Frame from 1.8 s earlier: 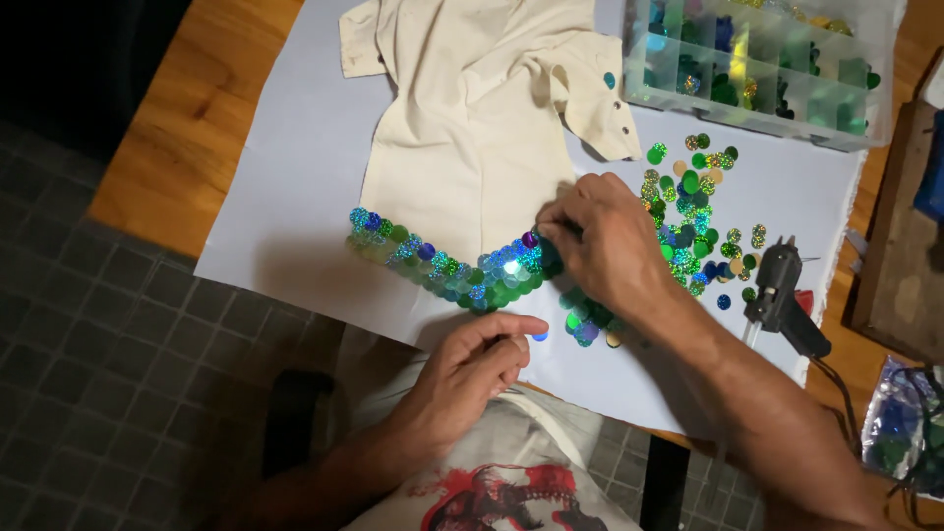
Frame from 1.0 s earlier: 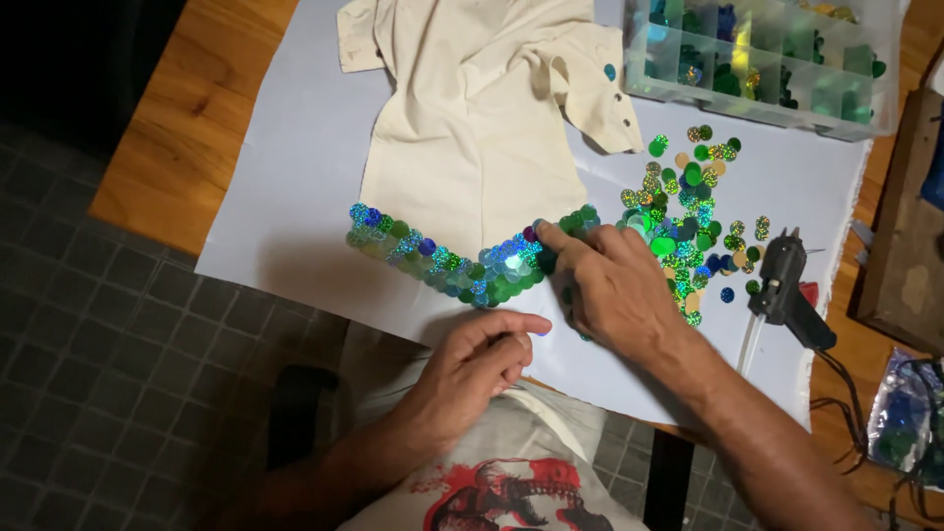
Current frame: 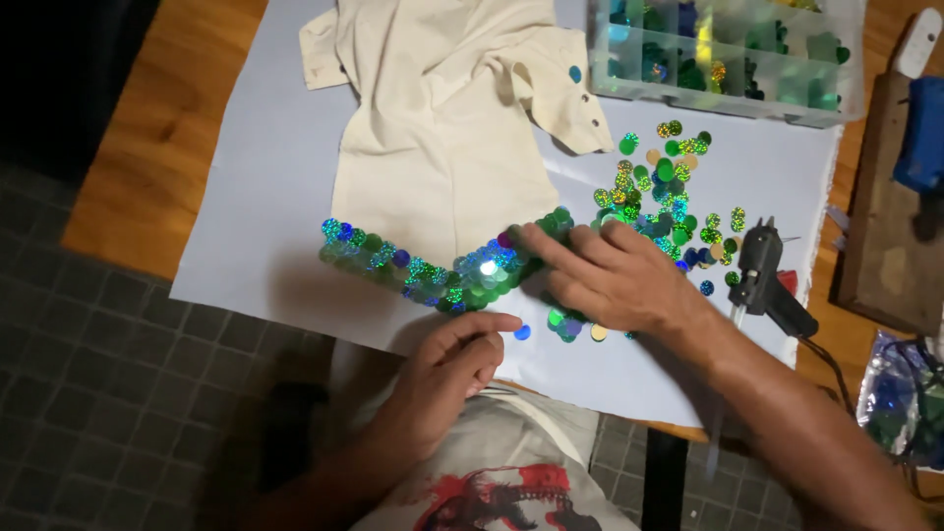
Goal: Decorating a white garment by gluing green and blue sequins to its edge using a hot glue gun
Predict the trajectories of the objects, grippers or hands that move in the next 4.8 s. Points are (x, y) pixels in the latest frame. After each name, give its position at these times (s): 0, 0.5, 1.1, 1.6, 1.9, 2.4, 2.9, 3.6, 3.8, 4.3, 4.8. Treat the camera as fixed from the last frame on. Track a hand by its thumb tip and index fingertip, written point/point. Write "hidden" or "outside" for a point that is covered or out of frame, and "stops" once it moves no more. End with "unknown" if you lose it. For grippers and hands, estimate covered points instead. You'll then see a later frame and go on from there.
dark blue sequin: hidden hidden (668, 171) (660, 174) (571, 259) (556, 272) (529, 298) (513, 233) (511, 230) (517, 223) (524, 215)
dark blue sequin: hidden hidden hidden hidden hidden (531, 274) (525, 298) (534, 338) (536, 339) (533, 337) (507, 276)
left hand: (498, 343)/(521, 330) (522, 362)/(547, 347) (523, 361)/(551, 345) (523, 351)/(549, 337) (552, 281)/(552, 270) (526, 275)/(526, 271) (528, 302)/(527, 298) (535, 342)/(534, 348) (533, 343)/(534, 348) (534, 341)/(531, 346) (492, 287)/(488, 302)
right hand: (554, 275)/(563, 278) (674, 195)/(672, 182) (662, 183)/(662, 156) (663, 181)/(656, 182) (579, 270)/(583, 271) (561, 277)/(562, 277) (532, 296)/(538, 297) (536, 224)/(535, 230) (530, 221)/(534, 221) (533, 216)/(535, 209) (573, 245)/(563, 252)

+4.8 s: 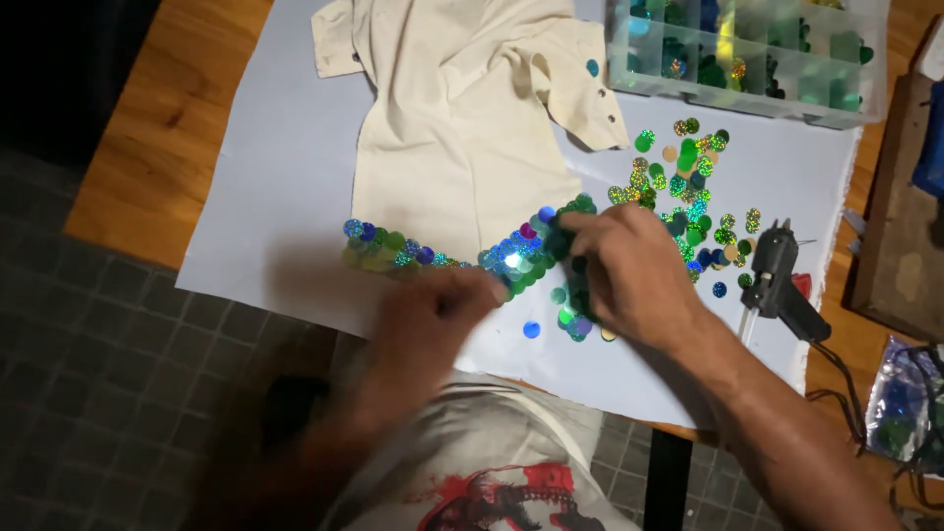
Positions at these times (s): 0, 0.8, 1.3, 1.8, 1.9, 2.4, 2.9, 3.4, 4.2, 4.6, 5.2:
white garment with sequin trim: (460, 133) (449, 127) (436, 135) stops
dark blue sequin: (547, 214) (547, 214) (508, 225) (510, 234) (511, 236) (525, 236) stops
dark blue sequin: (516, 274) (479, 178) (491, 183) (538, 161) (525, 166) (532, 187) (567, 220) (543, 253) (528, 238) (540, 219) (552, 226)
left hand: (503, 285)/(498, 300) (475, 181)/(472, 184) (490, 186)/(485, 186) (533, 169)/(531, 170) (520, 170)/(516, 170) (524, 187)/(523, 190) (518, 233)/(521, 223) (517, 268)/(523, 257) (508, 246)/(513, 243) (523, 221)/(529, 216) (498, 229)/(506, 231)
right hand: (586, 244)/(576, 250) (594, 255)/(588, 261) (513, 287)/(517, 278) (508, 315)/(518, 292) (499, 317)/(510, 296) (571, 235)/(574, 223) (564, 221)/(567, 225) (543, 253)/(542, 261) (569, 246)/(577, 250) (558, 218)/(553, 208) (551, 219)/(555, 227)

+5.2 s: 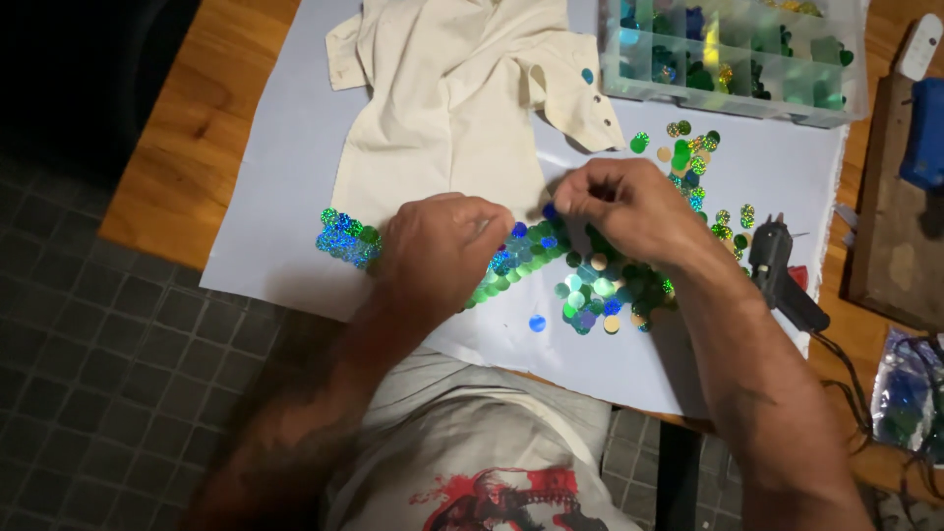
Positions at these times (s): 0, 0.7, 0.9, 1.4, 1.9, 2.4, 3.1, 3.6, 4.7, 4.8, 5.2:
green sequin: hidden hidden hidden hidden hidden hidden hidden (572, 304) (569, 235) (569, 232) (569, 215)
left hand: (502, 218)/(509, 221) (481, 221)/(495, 224) (469, 224)/(482, 216) (503, 198)/(510, 179) (428, 203)/(440, 147) (532, 265)/(521, 243) (484, 316)/(482, 311) (562, 302)/(558, 298) (555, 235)/(558, 230) (556, 234)/(558, 229) (563, 224)/(563, 217)
right hand: (551, 209)/(556, 217) (528, 218)/(538, 212) (527, 220)/(539, 214) (565, 206)/(614, 185) (647, 231)/(654, 236) (571, 265)/(578, 245) (518, 386)/(514, 366) (582, 305)/(601, 267) (622, 234)/(629, 299) (609, 245)/(613, 271) (589, 210)/(587, 212)

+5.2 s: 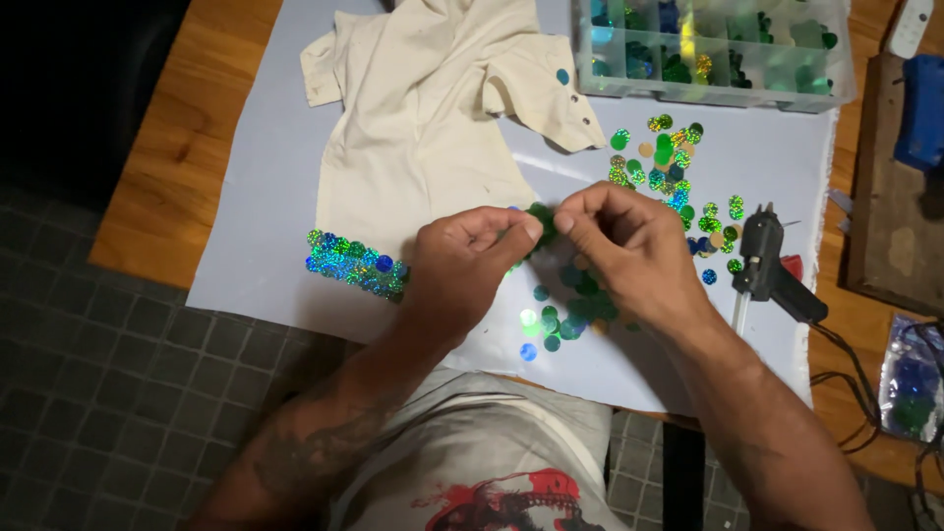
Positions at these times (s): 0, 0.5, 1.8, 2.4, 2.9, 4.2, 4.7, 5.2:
black hot glue gun: (764, 261) (764, 261) (764, 261) (764, 261) (764, 261) (788, 233) (598, 203) (591, 198)
green sequin: (543, 220) (523, 207) stops
left hand: (537, 229)/(538, 222) (479, 191)/(500, 176) (470, 197)/(485, 184) (468, 195)/(484, 183) (487, 217)/(512, 217) (562, 388)/(573, 374) (543, 372)/(557, 362) (542, 370)/(557, 356)
right hand: (561, 214)/(560, 217) (527, 197)/(535, 200) (545, 245)/(549, 236) (530, 244)/(528, 236) (633, 257)/(628, 242) (799, 288)/(801, 226) (587, 212)/(618, 261) (582, 209)/(623, 260)

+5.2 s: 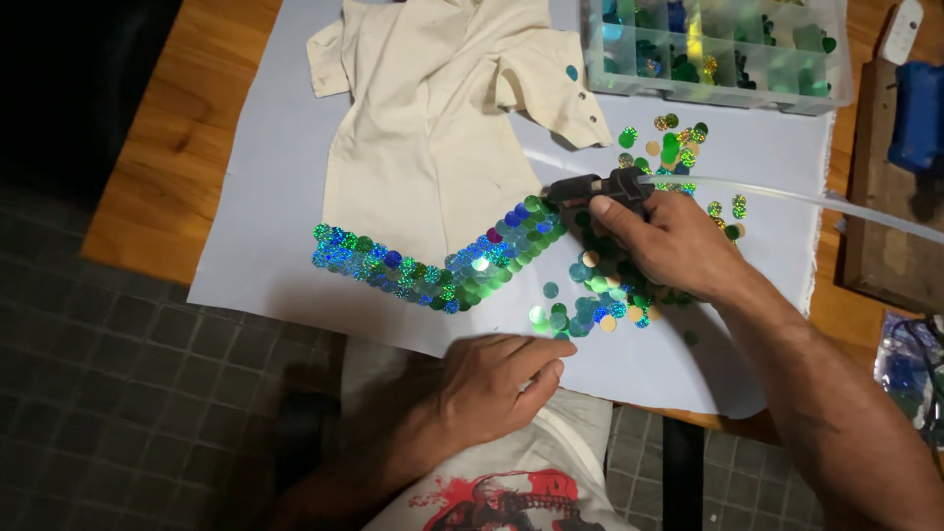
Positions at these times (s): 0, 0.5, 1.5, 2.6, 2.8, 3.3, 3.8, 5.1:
black hot glue gun: (608, 190) (605, 190) (767, 242) (774, 233) stops
gold glitter sequin: hidden hidden hidden (421, 225) (494, 209) (529, 259) (543, 235) (621, 382)
teal blue sequin: hidden hidden hidden (414, 213) (485, 229) (516, 254) hidden hidden
left hand: (556, 363)/(571, 350) (555, 363)/(569, 350) (386, 227)/(375, 252) (373, 159)/(436, 155) (411, 168)/(499, 168) (456, 195)/(521, 195) (542, 239)/(541, 224) (490, 229)/(512, 207)
right hand: (597, 203)/(637, 254) (590, 204)/(652, 249) (775, 259)/(788, 227) (664, 243)/(637, 225) (620, 230)/(593, 212) (548, 232)/(549, 224) (550, 223)/(550, 226) (540, 181)/(551, 192)

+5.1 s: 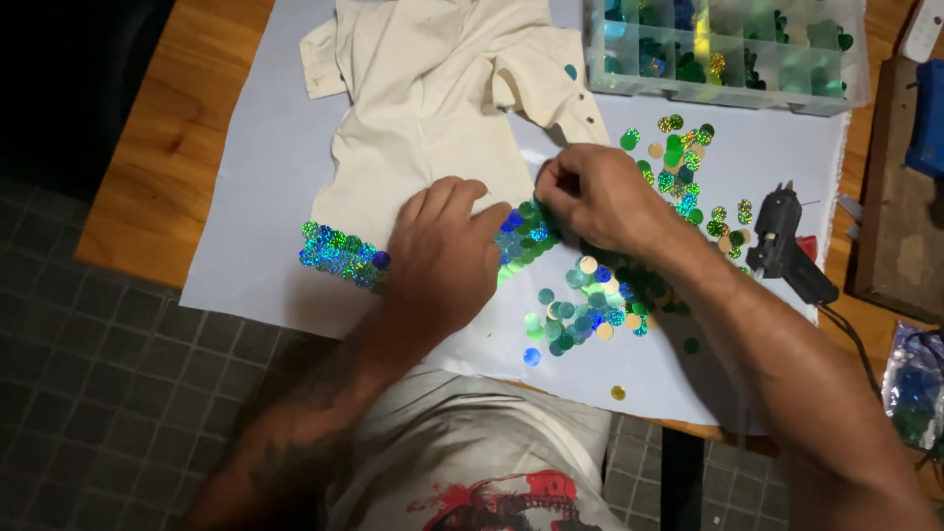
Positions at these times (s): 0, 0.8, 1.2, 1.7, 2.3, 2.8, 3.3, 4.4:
left hand: (482, 236)/(505, 213) (482, 235)/(506, 204) (477, 233)/(504, 201) (475, 233)/(506, 207) (472, 232)/(504, 205) (409, 186)/(466, 181) (426, 217)/(477, 192) (396, 251)/(443, 273)
right hand: (535, 186)/(546, 197) (542, 202)/(550, 182) (564, 186)/(558, 170) (561, 228)/(536, 212) (574, 236)/(542, 198) (528, 256)/(513, 219) (472, 310)/(467, 262) (456, 316)/(445, 281)

